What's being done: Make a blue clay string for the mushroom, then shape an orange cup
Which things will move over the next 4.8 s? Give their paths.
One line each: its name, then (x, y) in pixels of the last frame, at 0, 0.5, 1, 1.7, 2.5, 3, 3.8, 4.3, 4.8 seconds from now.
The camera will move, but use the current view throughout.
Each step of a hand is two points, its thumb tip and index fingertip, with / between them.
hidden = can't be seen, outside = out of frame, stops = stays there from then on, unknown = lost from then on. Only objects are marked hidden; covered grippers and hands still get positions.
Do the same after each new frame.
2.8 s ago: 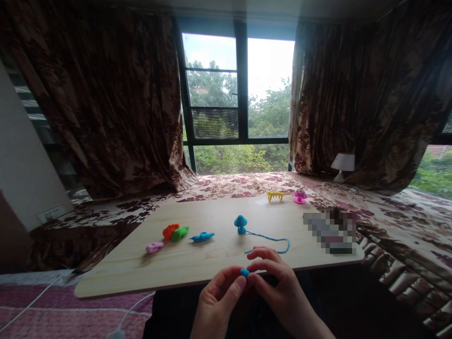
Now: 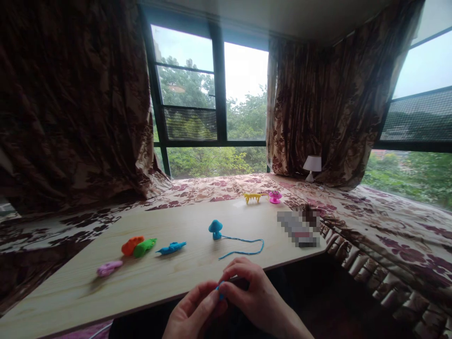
small blue clay piece: (220, 293) (214, 293) (214, 287) (216, 290) (212, 285) (213, 287) (215, 289) (216, 294) (218, 298)
right hand: (224, 287)/(222, 289) (219, 285)/(214, 289) (220, 286)/(216, 293) (222, 282)/(220, 290) (221, 294)/(218, 280) (222, 293)/(213, 290) (223, 292)/(214, 293) (223, 295)/(213, 291) (227, 298)/(217, 295)

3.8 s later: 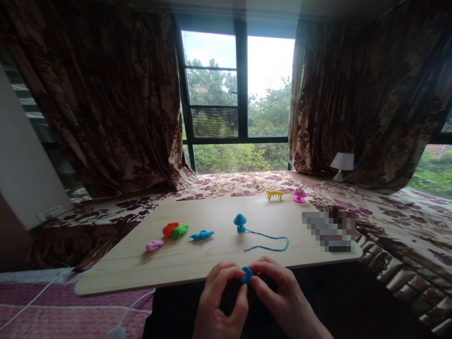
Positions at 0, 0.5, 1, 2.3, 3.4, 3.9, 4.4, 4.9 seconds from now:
small blue clay piece: (247, 275) (248, 280) (250, 283) (252, 287) (251, 276) (252, 274) (252, 274) (251, 279)
left hand: (245, 285)/(245, 278) (248, 288)/(248, 285) (237, 286)/(240, 270) (244, 289)/(247, 289) (249, 286)/(251, 278) (251, 288)/(250, 275) (248, 281)/(248, 279) (242, 278)/(247, 280)
right hand: (254, 279)/(246, 279) (255, 282)/(245, 277) (258, 285)/(249, 280) (258, 285)/(255, 282) (258, 275)/(255, 271) (260, 274)/(256, 270) (258, 276)/(256, 271) (259, 278)/(255, 274)

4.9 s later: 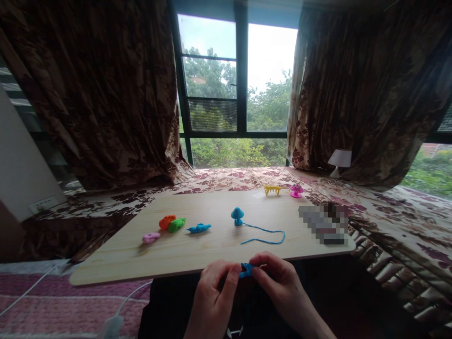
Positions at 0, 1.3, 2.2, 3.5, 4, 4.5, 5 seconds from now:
small blue clay piece: (246, 270) (244, 279) (248, 279) (248, 279) (249, 281) stops
left hand: (238, 270)/(243, 272) (242, 270)/(244, 282) (241, 284)/(251, 267) (242, 271)/(243, 290) (248, 278)/(251, 289) (246, 285)/(254, 271) (243, 281)/(250, 283)
right hand: (255, 269)/(251, 265) (251, 279)/(250, 278) (255, 274)/(253, 273) stops

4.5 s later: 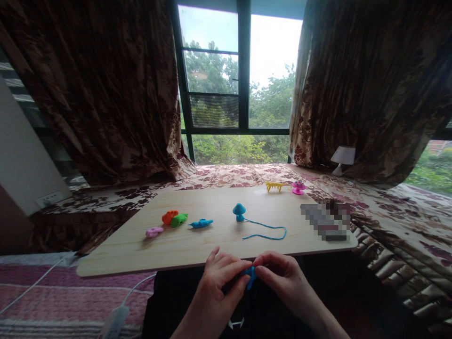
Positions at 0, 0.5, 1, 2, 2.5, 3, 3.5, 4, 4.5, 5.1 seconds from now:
small blue clay piece: (251, 276) (252, 277) (251, 272) (256, 256) (249, 262) (251, 270) stops
left hand: (247, 278)/(255, 265) (244, 275)/(252, 277) (241, 272)/(247, 269) (251, 269)/(252, 261) (249, 261)/(248, 258) (249, 262)/(253, 260) (249, 264)/(254, 262) (254, 271)/(257, 274) (254, 272)/(257, 270) (252, 270)/(255, 270)
right hand: (257, 269)/(254, 269) (257, 269)/(255, 268) (258, 265)/(256, 265) (266, 253)/(260, 246) (260, 258)/(254, 255) (258, 279)/(248, 250) (260, 279)/(247, 265) (262, 278)/(252, 272) (260, 275)/(251, 273) (261, 272)/(257, 270)

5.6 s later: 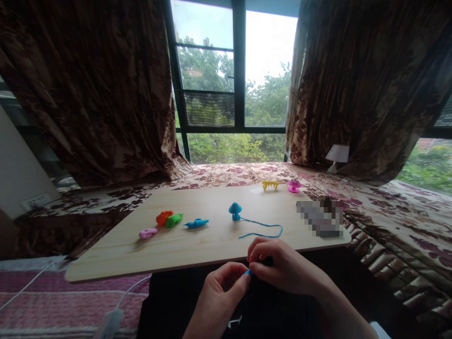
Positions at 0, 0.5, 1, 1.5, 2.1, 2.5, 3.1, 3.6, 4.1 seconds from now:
left hand: (251, 274)/(252, 275) (250, 271)/(250, 268) (249, 269)/(249, 267) (244, 264)/(244, 265) (248, 269)/(248, 263) (240, 263)/(240, 257) (244, 267)/(240, 257) (247, 270)/(243, 263) (244, 268)/(241, 263)
right hand: (255, 267)/(252, 272) (254, 273)/(248, 270) (252, 270)/(250, 270) (252, 271)/(250, 273) (251, 268)/(250, 273) (249, 266)/(248, 270) (254, 269)/(248, 264) (256, 266)/(250, 272) (255, 269)/(247, 256)

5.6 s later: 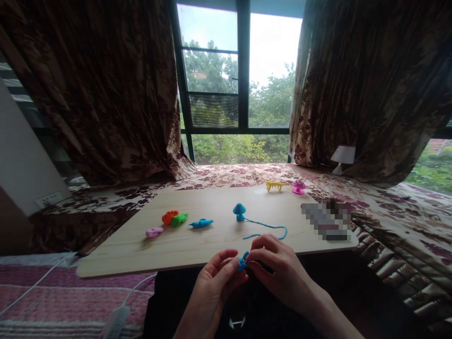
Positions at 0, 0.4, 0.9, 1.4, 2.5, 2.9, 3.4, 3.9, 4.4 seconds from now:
right hand: (255, 262)/(245, 262) (252, 271)/(247, 264) (253, 270)/(247, 264) (251, 271)/(241, 268) (253, 256)/(243, 247) (247, 258)/(242, 261) (246, 264)/(235, 263) (244, 263)/(238, 269) (241, 259)/(235, 262)

